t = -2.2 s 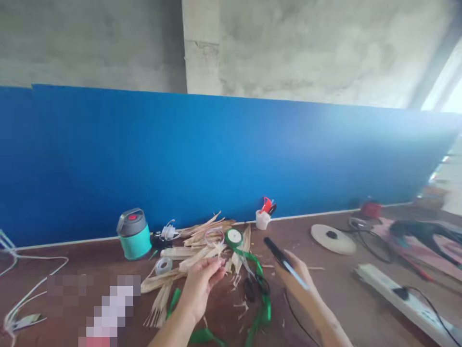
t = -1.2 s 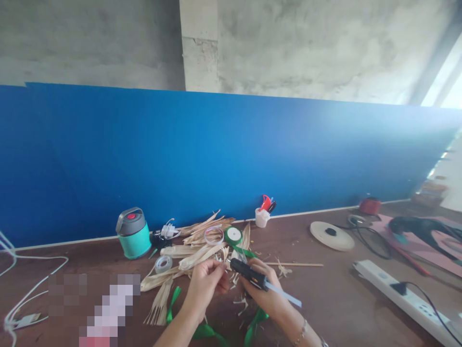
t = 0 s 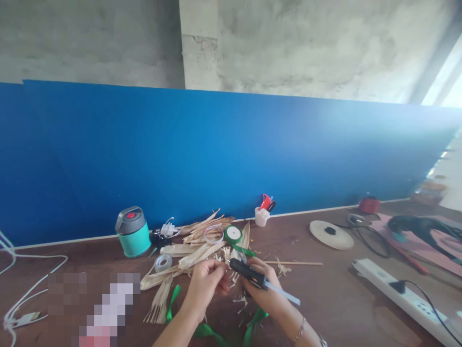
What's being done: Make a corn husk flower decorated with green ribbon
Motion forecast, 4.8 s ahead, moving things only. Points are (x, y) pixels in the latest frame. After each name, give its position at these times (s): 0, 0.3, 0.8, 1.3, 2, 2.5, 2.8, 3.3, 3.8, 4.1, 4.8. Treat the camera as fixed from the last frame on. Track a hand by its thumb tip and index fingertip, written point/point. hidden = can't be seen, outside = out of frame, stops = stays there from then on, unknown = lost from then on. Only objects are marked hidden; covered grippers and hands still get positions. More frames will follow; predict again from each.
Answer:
black hot glue gun: (250, 274) (250, 274) (250, 274) (252, 274) (252, 275) (252, 276) (252, 276) (252, 275) (267, 266) (274, 261) (256, 290)
corn husk flower: (225, 256) (226, 256) (226, 257) (229, 256) (228, 257) (228, 257) (228, 257) (228, 256) (222, 248) (215, 244) (221, 247)
left hand: (229, 263)/(228, 274) (229, 263)/(229, 273) (230, 262)/(230, 273) (231, 264)/(229, 274) (231, 262)/(230, 274) (232, 263)/(231, 275) (231, 264)/(231, 275) (231, 264)/(230, 275) (224, 256)/(225, 263) (218, 252)/(220, 260) (220, 257)/(223, 262)

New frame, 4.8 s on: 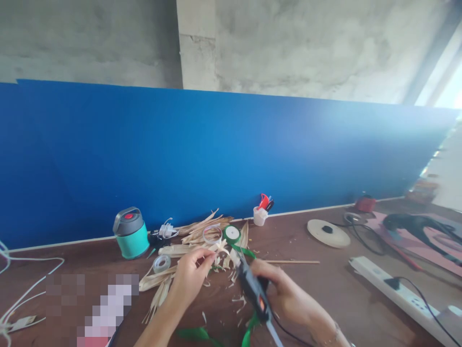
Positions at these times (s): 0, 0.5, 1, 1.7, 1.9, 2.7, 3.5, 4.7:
black hot glue gun: (255, 289) (271, 243) (276, 253) (283, 269) stops
corn husk flower: (220, 247) (218, 242) (208, 234) (190, 224) (192, 225) (192, 227) (197, 230) (206, 236)
green satin ribbon: (251, 325) (251, 325) (251, 325) (220, 290) (235, 281) (201, 236) (225, 287) (224, 290)
left hand: (219, 257)/(221, 261) (216, 253)/(217, 255) (205, 242)/(204, 244) (190, 234)/(191, 239) (193, 235)/(193, 241) (194, 237)/(194, 240) (199, 241)/(200, 246) (207, 247)/(209, 250)
right hand: (261, 300)/(241, 290) (277, 265)/(265, 245) (274, 270)/(266, 265) (205, 271)/(195, 277) (218, 246)/(212, 251) (219, 242)/(207, 241) (213, 241)/(213, 246) (209, 239)/(214, 249)

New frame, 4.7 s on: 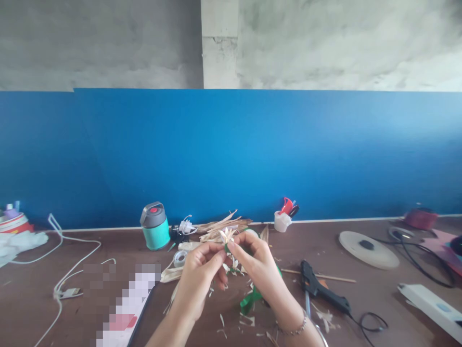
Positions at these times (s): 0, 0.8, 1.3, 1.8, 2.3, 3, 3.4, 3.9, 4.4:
green satin ribbon: (250, 300) (250, 300) (250, 300) (250, 298) (252, 310) (255, 320) (256, 320) (252, 309) (248, 295)
left hand: (228, 249)/(229, 252) (226, 245)/(228, 256) (226, 247)/(224, 265) (227, 249)/(223, 268) (226, 246)/(223, 265) (227, 248)/(225, 265) (226, 247)/(224, 264) (224, 246)/(223, 265) (220, 242)/(217, 260)

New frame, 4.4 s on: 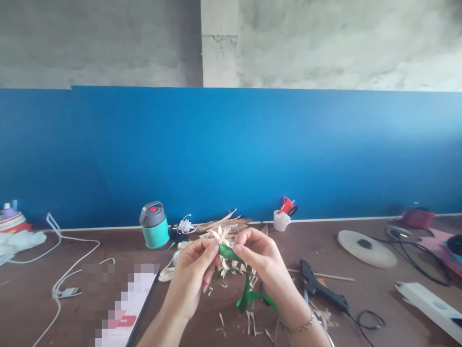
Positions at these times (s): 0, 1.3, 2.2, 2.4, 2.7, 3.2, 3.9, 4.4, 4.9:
corn husk flower: (220, 237) (219, 235) (231, 248) (229, 251) (231, 254) (229, 248) (236, 241) (237, 243) (236, 251)
green satin ribbon: (247, 294) (250, 295) (245, 299) (240, 306) (240, 307) (239, 301) (242, 299) (241, 301) (237, 302)
left hand: (219, 241)/(216, 259) (219, 241)/(215, 255) (228, 249)/(219, 269) (233, 258)/(222, 273) (233, 256)/(222, 273) (218, 240)/(220, 244) (220, 241)/(217, 254) (222, 243)/(217, 256) (230, 253)/(227, 256)
right hand: (234, 245)/(239, 249) (263, 221)/(268, 235) (250, 260)/(230, 238) (248, 265)/(226, 258) (244, 264)/(234, 266) (245, 251)/(241, 252) (249, 244)/(246, 244) (247, 247)/(245, 246) (242, 255)/(237, 256)

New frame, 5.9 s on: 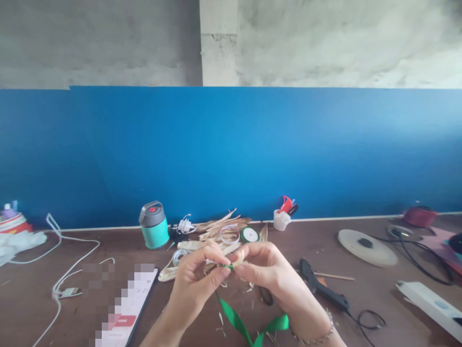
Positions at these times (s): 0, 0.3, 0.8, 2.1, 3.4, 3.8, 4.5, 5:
corn husk flower: (236, 261) (237, 258) (234, 260) (228, 251) (230, 251) (233, 253) (245, 247) (232, 242)
green satin ribbon: (235, 319) (234, 312) (234, 313) (233, 299) (236, 301) (236, 312) (250, 300) (249, 297)
left hand: (228, 266)/(229, 270) (227, 264)/(228, 269) (225, 260)/(224, 264) (222, 246)/(218, 255) (228, 259)/(224, 252) (224, 259)/(223, 247) (213, 249)/(218, 249) (220, 253)/(226, 251)
right hand: (235, 270)/(233, 268) (235, 266)/(229, 249) (244, 270)/(242, 264) (261, 241)/(254, 252) (235, 256)/(232, 261) (237, 252)/(235, 259) (250, 251)/(243, 252) (235, 257)/(238, 228)

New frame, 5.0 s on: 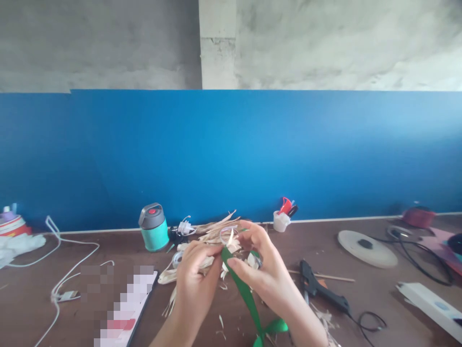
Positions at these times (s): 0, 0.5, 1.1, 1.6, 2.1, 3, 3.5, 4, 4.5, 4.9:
corn husk flower: (232, 244) (228, 240) (229, 243) (230, 247) (231, 248) (225, 255) (227, 258) (229, 259) (224, 251) (210, 235)
green satin ribbon: (249, 300) (251, 310) (248, 309) (252, 314) (250, 303) (265, 326) (254, 325) (252, 319) (260, 312) (243, 298)
left hand: (220, 256)/(226, 253) (222, 255)/(225, 254) (229, 259)/(230, 255) (228, 262)/(231, 264) (229, 261)/(231, 262) (229, 265)/(222, 273) (229, 269)/(224, 277) (229, 265)/(224, 273) (226, 259)/(225, 263) (213, 239)/(219, 235)
right hand: (235, 259)/(238, 230) (226, 249)/(228, 254) (230, 252)/(232, 257) (231, 256)/(234, 258) (234, 255)/(235, 259) (231, 266)/(233, 269) (232, 268)/(234, 273) (235, 268)/(235, 273) (228, 257)/(229, 261) (236, 255)/(230, 262)

